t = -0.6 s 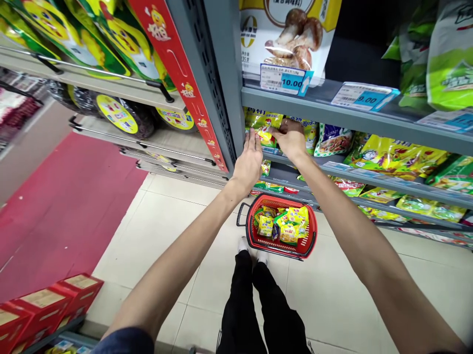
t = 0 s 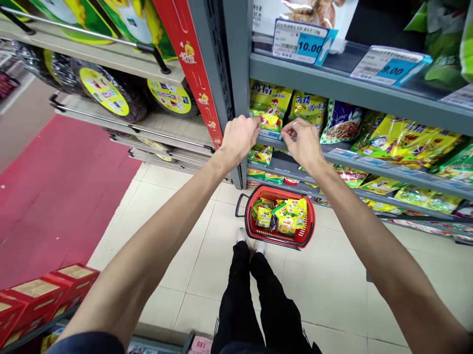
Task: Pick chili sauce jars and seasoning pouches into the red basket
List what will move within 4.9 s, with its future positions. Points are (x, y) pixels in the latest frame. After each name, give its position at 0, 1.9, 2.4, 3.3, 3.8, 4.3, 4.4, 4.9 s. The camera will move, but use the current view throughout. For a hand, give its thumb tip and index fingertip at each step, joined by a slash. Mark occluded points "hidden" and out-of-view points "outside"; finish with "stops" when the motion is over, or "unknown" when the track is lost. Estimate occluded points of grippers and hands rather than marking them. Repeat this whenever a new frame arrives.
yellow-green seasoning pouch with chicken picture: (269, 107) (275, 115) stops
yellow seasoning pouch with blue lettering: (264, 217) (263, 217) (275, 245) outside outside (385, 305) (356, 271) (322, 214)
left hand: (258, 127)/(255, 127) (236, 275)/(237, 274) (277, 243)/(277, 237) unknown
right hand: (282, 131)/(281, 137) (263, 218)/(264, 219) (301, 257)/(294, 248) unknown

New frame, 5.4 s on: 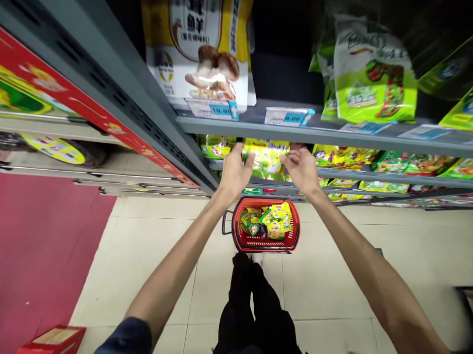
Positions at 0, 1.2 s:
yellow seasoning pouch with blue lettering: (266, 159) (255, 143)
left hand: (254, 154)/(252, 150) (274, 156)/(279, 131)
right hand: (280, 154)/(285, 152) (282, 138)/(286, 131)

